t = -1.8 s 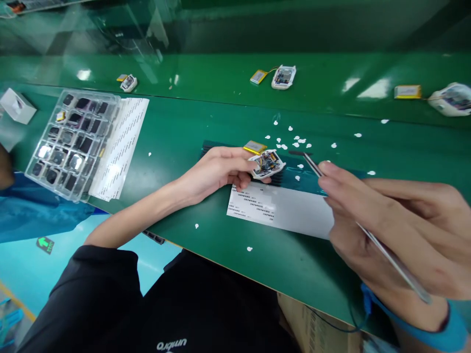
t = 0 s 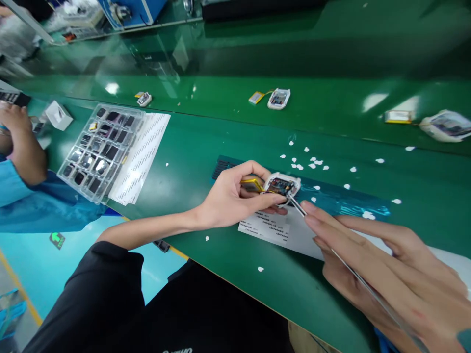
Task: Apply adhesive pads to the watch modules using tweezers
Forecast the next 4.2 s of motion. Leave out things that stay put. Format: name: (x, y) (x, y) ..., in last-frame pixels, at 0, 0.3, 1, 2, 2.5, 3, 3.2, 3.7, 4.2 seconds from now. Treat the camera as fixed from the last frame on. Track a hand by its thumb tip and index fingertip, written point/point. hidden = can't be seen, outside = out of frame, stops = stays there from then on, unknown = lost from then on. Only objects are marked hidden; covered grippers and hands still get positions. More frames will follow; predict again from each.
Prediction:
metal tweezers: hidden (387, 299) outside (338, 279) (345, 278) (334, 260) (325, 252) (303, 252) (335, 248)
white watch module with yellow battery: (282, 186) (229, 98) (213, 100) stops
white watch module with yellow battery: (279, 98) (279, 98) (271, 105) (289, 214) (291, 228) (283, 220) (284, 220) (278, 218) (272, 222)
left hand: (291, 206)/(272, 191) (229, 113)/(228, 108) (280, 110)/(268, 103) (297, 217)/(304, 207) (303, 230)/(306, 227) (290, 224)/(294, 212) (286, 226)/(290, 210) (283, 221)/(283, 216) (287, 224)/(279, 228)

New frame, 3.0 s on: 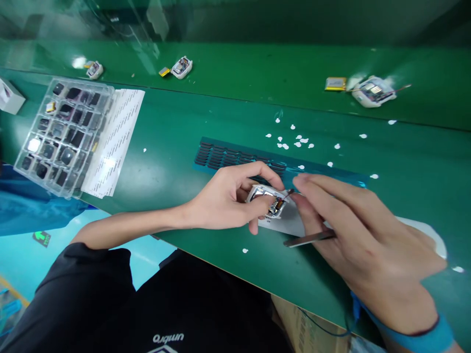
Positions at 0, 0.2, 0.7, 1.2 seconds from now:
metal tweezers: (315, 237) (307, 230) (286, 232) (317, 226)
white watch module with yellow battery: (267, 202) (268, 201) (262, 200) (256, 204)
left hand: (274, 205)/(278, 192) (270, 207)/(274, 190) (268, 202)/(267, 197) (270, 205)/(263, 210)
right hand: (306, 196)/(296, 172) (303, 200)/(293, 178) (297, 206)/(277, 190) (286, 203)/(278, 200)

